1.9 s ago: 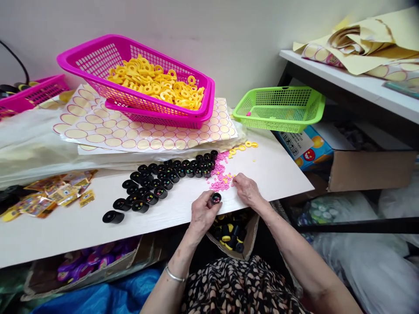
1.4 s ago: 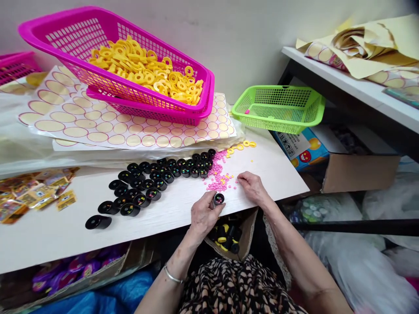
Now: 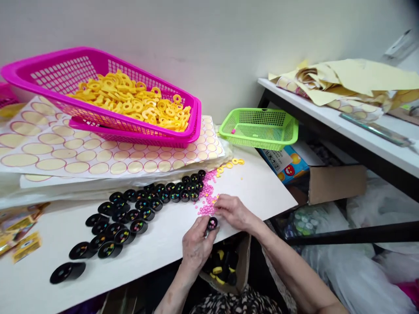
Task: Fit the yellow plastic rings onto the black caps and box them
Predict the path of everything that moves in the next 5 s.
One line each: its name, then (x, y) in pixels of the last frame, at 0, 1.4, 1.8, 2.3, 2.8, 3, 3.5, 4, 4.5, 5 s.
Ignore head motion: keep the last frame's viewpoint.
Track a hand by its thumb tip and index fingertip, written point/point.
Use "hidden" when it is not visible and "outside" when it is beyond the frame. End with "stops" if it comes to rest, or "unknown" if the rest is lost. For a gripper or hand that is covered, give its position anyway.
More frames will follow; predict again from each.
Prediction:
black plastic cap: (212, 224) (213, 226) (212, 229) (213, 229) (214, 228) (214, 228) (215, 230) (215, 230) (217, 233) (223, 246)
yellow plastic ring: (221, 169) (216, 245) (215, 222) (215, 222) (216, 222) (215, 223) (215, 222) (215, 225) (216, 225) (224, 242)
left hand: (215, 229)/(213, 219) (213, 239)/(213, 241) (207, 225)/(208, 223) (213, 219)/(215, 221) (214, 218)/(215, 221) (213, 218)/(215, 221) (215, 219)/(214, 219) (217, 216)/(217, 220) (222, 236)/(222, 224) (230, 248)/(232, 240)
right hand: (217, 209)/(214, 213) (213, 257)/(212, 246) (214, 232)/(213, 224) (214, 228)/(210, 225) (212, 229)/(208, 228) (214, 227)/(210, 221) (215, 230)/(212, 227) (214, 229)/(212, 231) (220, 240)/(213, 230) (226, 254)/(219, 226)

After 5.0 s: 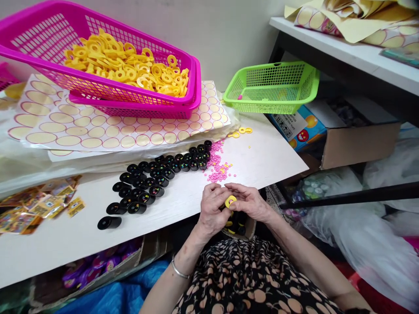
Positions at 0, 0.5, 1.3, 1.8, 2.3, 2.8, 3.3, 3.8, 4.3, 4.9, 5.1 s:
black plastic cap: (228, 202) (230, 210) (233, 216) hidden hidden hidden hidden hidden hidden hidden hidden
yellow plastic ring: (230, 201) (232, 209) (236, 215) (230, 217) hidden hidden hidden hidden hidden hidden hidden
black plastic cap: (202, 165) (202, 165) (202, 165) (200, 165) (203, 164) (209, 188) stops
yellow plastic ring: (236, 134) (236, 134) (236, 134) (236, 134) (236, 134) (236, 134) (236, 134) (236, 134) (232, 135) (216, 206) (214, 204)
left hand: (235, 204)/(236, 198) (234, 211)/(236, 203) (235, 216)/(241, 213) (206, 168)/(198, 162) (205, 167)/(202, 161) (211, 192)/(210, 184) (210, 193)/(210, 185) (210, 191)/(210, 184) (212, 191)/(210, 184) (216, 200)/(217, 200) (215, 201)/(214, 202)
right hand: (231, 208)/(224, 188) (229, 218)/(222, 198) (232, 228)/(221, 206) (228, 224)/(227, 215) (237, 180)/(235, 182) (218, 184)/(215, 187) (210, 188)/(210, 193) (219, 158)/(218, 160) (236, 138)/(231, 138) (218, 200)/(220, 203) (214, 195)/(217, 200)

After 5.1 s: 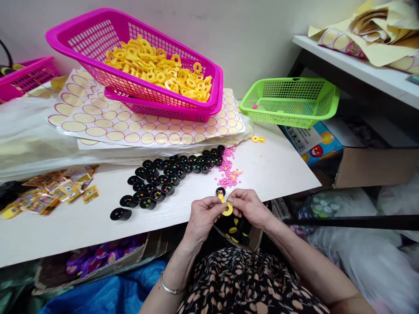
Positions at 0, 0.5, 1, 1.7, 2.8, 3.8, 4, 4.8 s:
black plastic cap: (221, 192) (221, 192) (220, 195) (220, 197) (226, 211) (232, 216) (234, 218) (234, 222)
yellow plastic ring: (227, 208) (223, 195) (221, 192) (220, 193) (227, 208) (235, 215) (237, 217) (239, 225)
left hand: (228, 205)/(226, 206) (218, 194)/(217, 192) (217, 186)/(219, 192) (219, 187)/(219, 191) (235, 218)/(234, 202) (241, 224)/(245, 215) (240, 223)/(246, 216) (239, 231)/(243, 216)
right hand: (227, 199)/(229, 205) (223, 200)/(221, 194) (219, 197)/(220, 196) (222, 187)/(217, 191) (227, 187)/(225, 204) (237, 229)/(223, 206) (236, 230)/(226, 209) (237, 238)/(228, 213)

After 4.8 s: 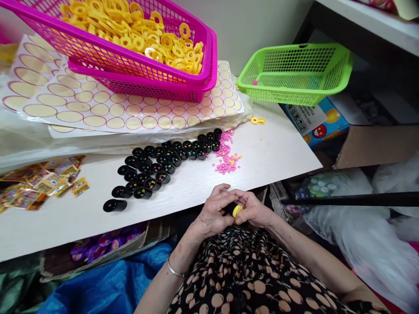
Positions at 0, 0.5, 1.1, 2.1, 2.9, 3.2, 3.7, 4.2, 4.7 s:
black plastic cap: (202, 154) (202, 154) (202, 154) (205, 172) (205, 174) (205, 174) (205, 172) (207, 174) (209, 178)
yellow plastic ring: (255, 120) (255, 120) (255, 120) (255, 120) (255, 120) (255, 120) (255, 120) (249, 119) (212, 174)
left hand: (238, 216)/(241, 202) (237, 215)/(234, 195) (202, 172)/(200, 167) (209, 175)/(203, 177) (208, 177)/(209, 174) (207, 177)/(208, 175) (210, 174)/(208, 171) (211, 177)/(209, 174) (215, 183)/(213, 178)
right hand: (236, 224)/(226, 199) (234, 221)/(229, 195) (230, 215)/(224, 200) (238, 166)/(234, 170) (207, 170)/(205, 175) (208, 171)/(207, 177) (218, 148)/(217, 151) (248, 122)/(250, 121) (211, 180)/(208, 173)

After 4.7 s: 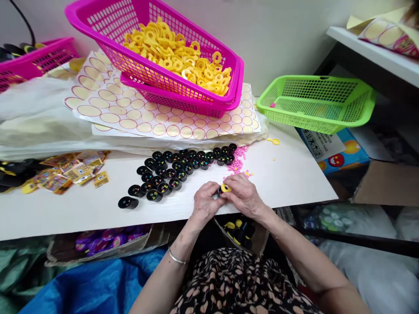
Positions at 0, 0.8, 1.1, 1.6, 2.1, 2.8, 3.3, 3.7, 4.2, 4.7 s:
black plastic cap: (220, 190) (222, 193) (224, 195) (224, 195) hidden hidden (224, 200) (237, 215) (238, 220) (239, 225)
yellow plastic ring: (225, 188) (222, 188) (224, 191) (225, 190) (225, 188) (223, 189) (226, 196) (240, 212) (243, 220) (240, 222)
left hand: (226, 196)/(224, 191) (216, 190)/(218, 182) (224, 186)/(226, 187) (224, 186)/(227, 187) (223, 185)/(226, 188) (219, 187)/(222, 187) (232, 201)/(229, 190) (243, 214)/(246, 207) (251, 223)/(252, 220) (245, 226)/(249, 220)
right hand: (224, 194)/(221, 186) (220, 196)/(218, 182) (220, 200)/(221, 182) (221, 196)/(220, 185) (220, 193)/(220, 188) (222, 193)/(223, 187) (233, 200)/(230, 188) (245, 229)/(234, 194) (238, 236)/(230, 210) (246, 239)/(231, 210)

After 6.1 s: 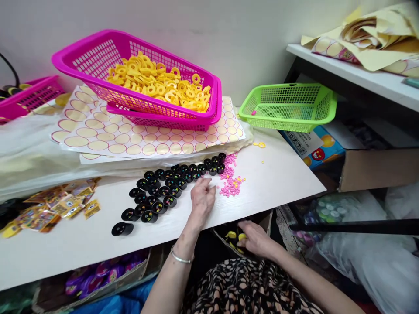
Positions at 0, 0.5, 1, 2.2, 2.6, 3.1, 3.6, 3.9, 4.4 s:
black plastic cap: (213, 170) (215, 168) (218, 195) (224, 201) stops
yellow plastic ring: (261, 145) (261, 145) (261, 145) (261, 145) (261, 145) (261, 145) (262, 143) (246, 189) (229, 213)
left hand: (214, 188)/(216, 181) (217, 171)/(213, 172) (221, 198)/(218, 193) (228, 206)/(227, 198) (226, 208)/(228, 199) (225, 205)/(225, 196) (226, 207)/(223, 193) (218, 204)/(217, 203) (228, 210)/(227, 218)
right hand: (240, 245)/(235, 231) (247, 211)/(245, 214) (248, 180)/(246, 183) (243, 188)/(240, 189) (227, 200)/(225, 205) (230, 189)/(228, 191) (262, 146)/(260, 147) (246, 190)/(244, 184) (230, 221)/(223, 210)

